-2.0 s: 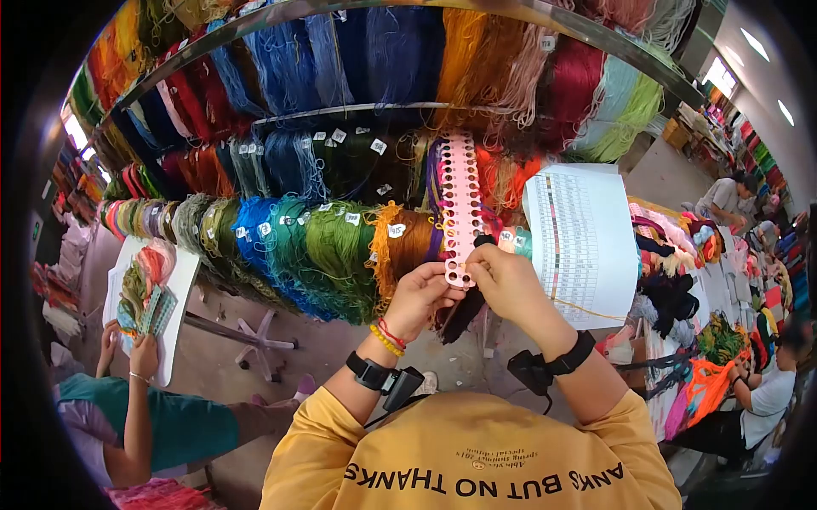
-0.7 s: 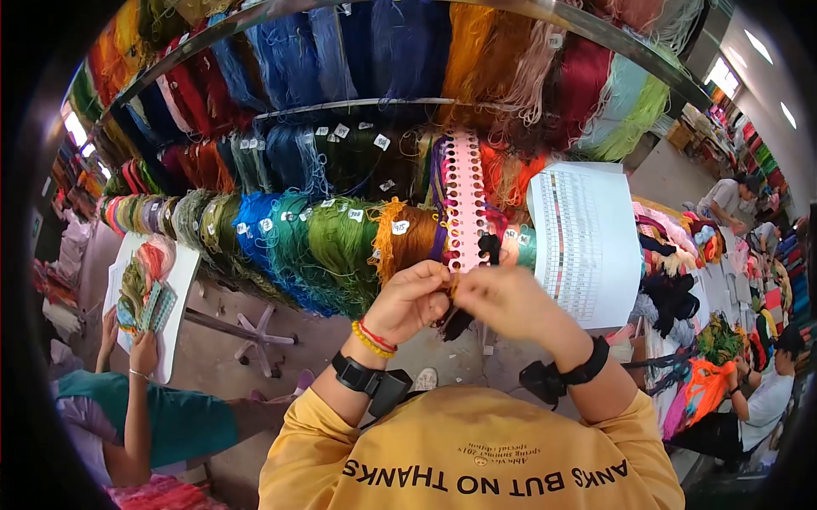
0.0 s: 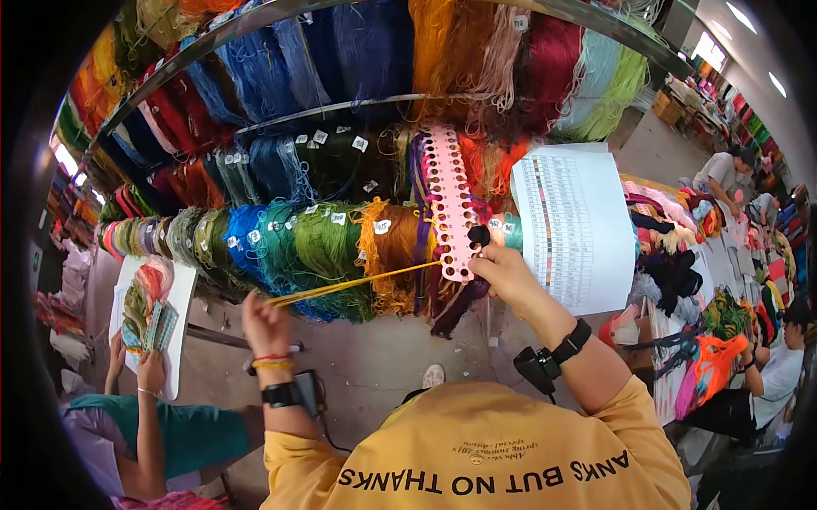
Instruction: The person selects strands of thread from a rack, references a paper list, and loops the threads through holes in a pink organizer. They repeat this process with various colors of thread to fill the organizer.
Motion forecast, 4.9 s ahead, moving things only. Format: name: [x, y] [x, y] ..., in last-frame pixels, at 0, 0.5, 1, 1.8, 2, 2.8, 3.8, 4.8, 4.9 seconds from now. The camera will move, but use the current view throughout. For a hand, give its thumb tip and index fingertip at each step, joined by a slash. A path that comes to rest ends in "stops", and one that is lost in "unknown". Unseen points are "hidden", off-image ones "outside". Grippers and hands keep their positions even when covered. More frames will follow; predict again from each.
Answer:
pink thread organizer: [449, 201] [448, 201] [450, 203] [447, 200] [447, 201] [448, 199] [442, 217] [181, 388] [174, 397]
printed paper list: [574, 227] [574, 227] [574, 227] [574, 227] [574, 227] [574, 227] [580, 222] [367, 289] [347, 290]
golden yellow thread strands: [355, 282] [434, 299] hidden hidden hidden hidden hidden hidden hidden
left hand: [252, 294]/[257, 311] [414, 294]/[420, 291] [442, 273]/[447, 278] [436, 277]/[438, 282] [436, 277]/[438, 282] [443, 278]/[443, 284] [430, 303]/[435, 300] [212, 472]/[216, 462] [210, 478]/[213, 469]
right hand: [469, 261]/[474, 272] [473, 273]/[473, 269] [557, 301]/[560, 270] [528, 222]/[543, 188] [526, 213]/[543, 182] [578, 204]/[591, 181] [642, 202]/[643, 204] [395, 313]/[402, 314] [367, 306]/[377, 308]

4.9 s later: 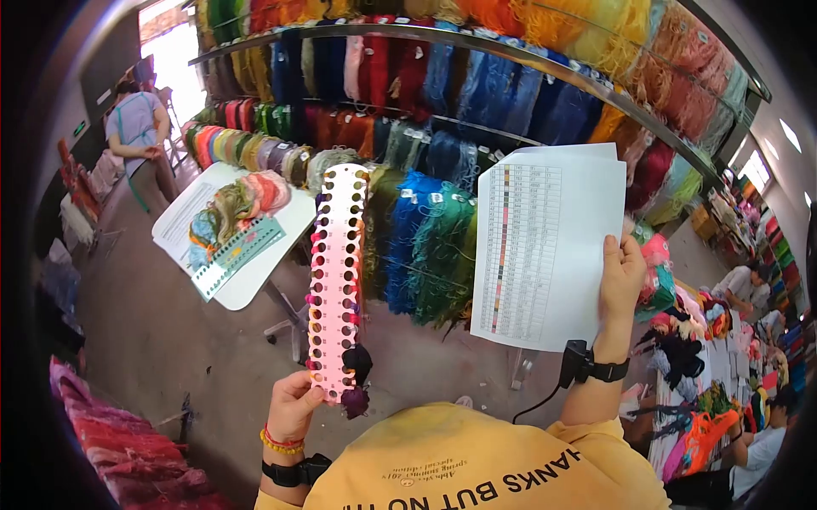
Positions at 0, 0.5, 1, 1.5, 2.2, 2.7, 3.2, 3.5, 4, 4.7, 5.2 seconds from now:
pink thread organizer: [336, 280] [324, 288] [403, 269] [458, 285] [471, 297] [472, 303] [481, 303] [482, 304] [464, 295] [377, 232] [324, 192]
printed paper list: [548, 249] [533, 252] [580, 263] [601, 275] [604, 282] [601, 279] [604, 283] [604, 284] [592, 280] [526, 230] [464, 197]
left hand: [322, 390]/[330, 380] [319, 396]/[325, 388] [392, 379]/[395, 366] [453, 389]/[453, 377] [471, 394]/[472, 383] [472, 397]/[473, 386] [479, 393]/[480, 385] [481, 393]/[481, 385] [465, 388]/[466, 381] [360, 321]/[371, 317] [300, 262]/[311, 260]
right hand: [611, 237]/[606, 243] [599, 241]/[595, 250] [642, 256]/[638, 268] [660, 269]/[656, 277] [660, 275]/[656, 281] [657, 271]/[653, 277] [659, 274]/[654, 281] [659, 277]/[655, 283] [645, 270]/[645, 276] [589, 215]/[586, 221] [521, 173]/[514, 179]

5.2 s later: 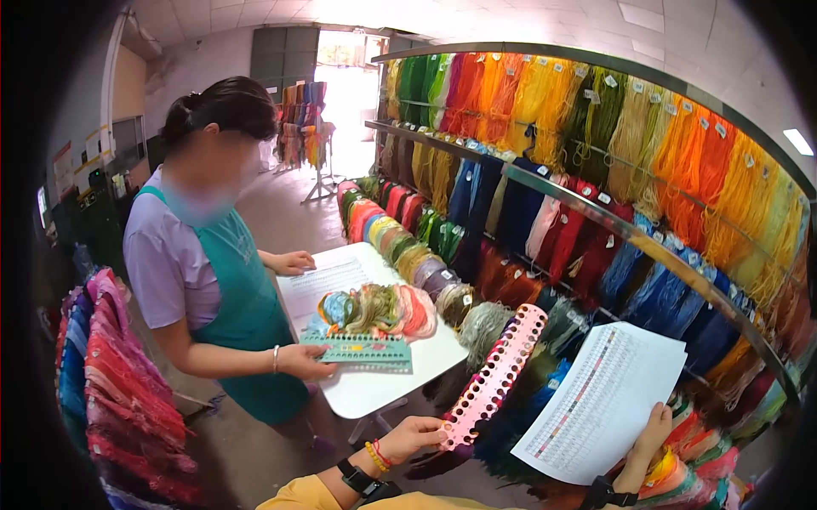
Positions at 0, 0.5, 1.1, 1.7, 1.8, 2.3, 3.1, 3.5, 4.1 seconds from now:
pink thread organizer: [495, 376] [533, 354] [569, 359] [591, 366] [590, 366] [590, 367] [598, 364] [593, 366] [590, 368]
printed paper list: [600, 403] [611, 396] [621, 419] [624, 421] stops
left hand: [447, 432]/[455, 431] [486, 403]/[490, 408] [524, 404]/[529, 402] [557, 402]/[557, 406] [555, 402]/[556, 405] [551, 405]/[553, 408] [572, 410]/[573, 408] [565, 411]/[566, 410] [557, 414]/[558, 413]
right hand: [660, 404]/[651, 407] [659, 398]/[653, 403] [669, 413]/[661, 418] [669, 403]/[665, 414] [666, 404]/[662, 416] [668, 398]/[665, 407] [666, 367]/[678, 363] [664, 370]/[673, 375] [670, 376]/[679, 378]

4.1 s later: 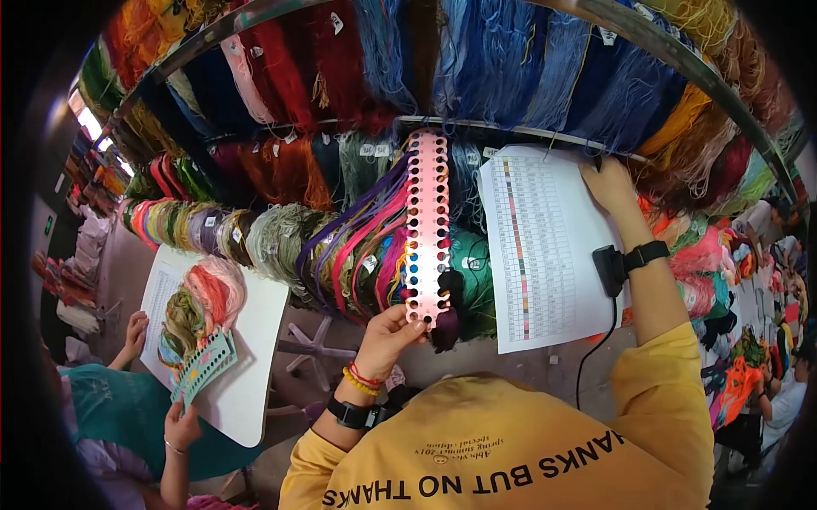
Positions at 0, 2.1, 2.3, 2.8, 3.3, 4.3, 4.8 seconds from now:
left hand: [421, 321]/[425, 314] [387, 334]/[394, 330] [387, 335]/[394, 331] [391, 340]/[397, 338] [398, 338]/[404, 334] [394, 334]/[399, 330] [286, 272]/[294, 263]
right hand: [583, 165]/[598, 160] [504, 277]/[523, 228] [506, 283]/[523, 237] [507, 297]/[520, 250] [521, 325]/[532, 271] [513, 331]/[519, 278] [367, 434]/[329, 378]

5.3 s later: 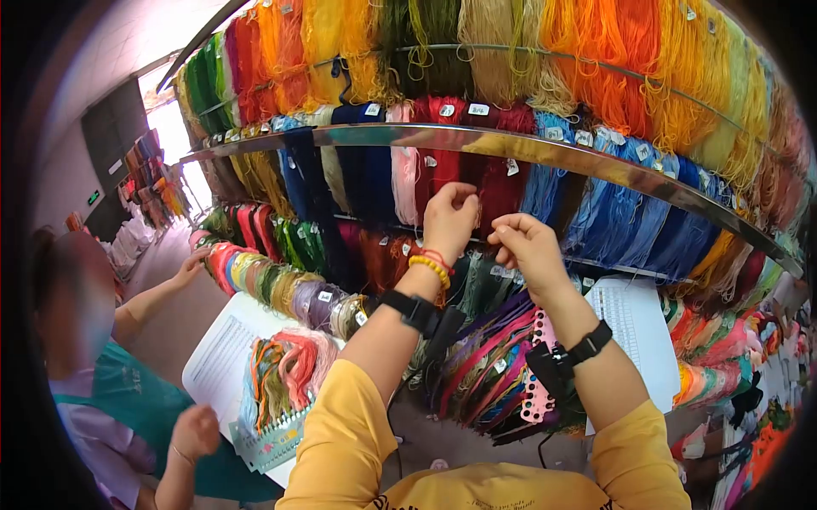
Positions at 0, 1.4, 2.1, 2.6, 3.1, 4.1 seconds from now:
left hand: [472, 198]/[471, 192] [467, 179]/[465, 179] [462, 174]/[457, 173] [459, 180]/[456, 179] [459, 160]/[460, 159] [454, 166]/[459, 171]
right hand: [499, 232]/[492, 229] [516, 290]/[516, 275] [475, 170]/[475, 163] [464, 171]/[468, 171] [470, 171]/[464, 179] [465, 167]/[465, 162]

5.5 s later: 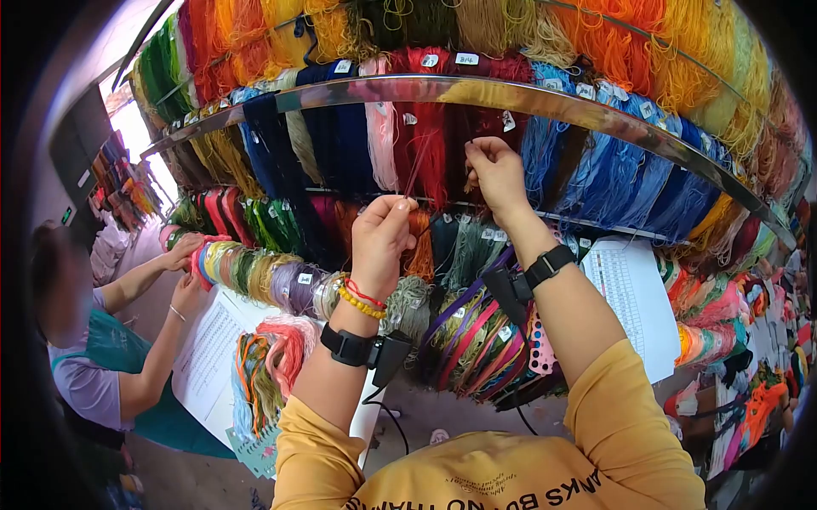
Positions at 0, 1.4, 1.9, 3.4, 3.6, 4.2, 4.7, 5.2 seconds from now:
dark red thread strands: [416, 172] [423, 176] [434, 210] hidden outside [390, 292] [463, 145] [461, 145]
left hand: [403, 200]/[413, 204] [413, 202]/[422, 208] [422, 203]/[430, 208] unknown
right hand: [468, 145]/[466, 148] [463, 149]/[461, 154] [443, 220]/[445, 226] unknown

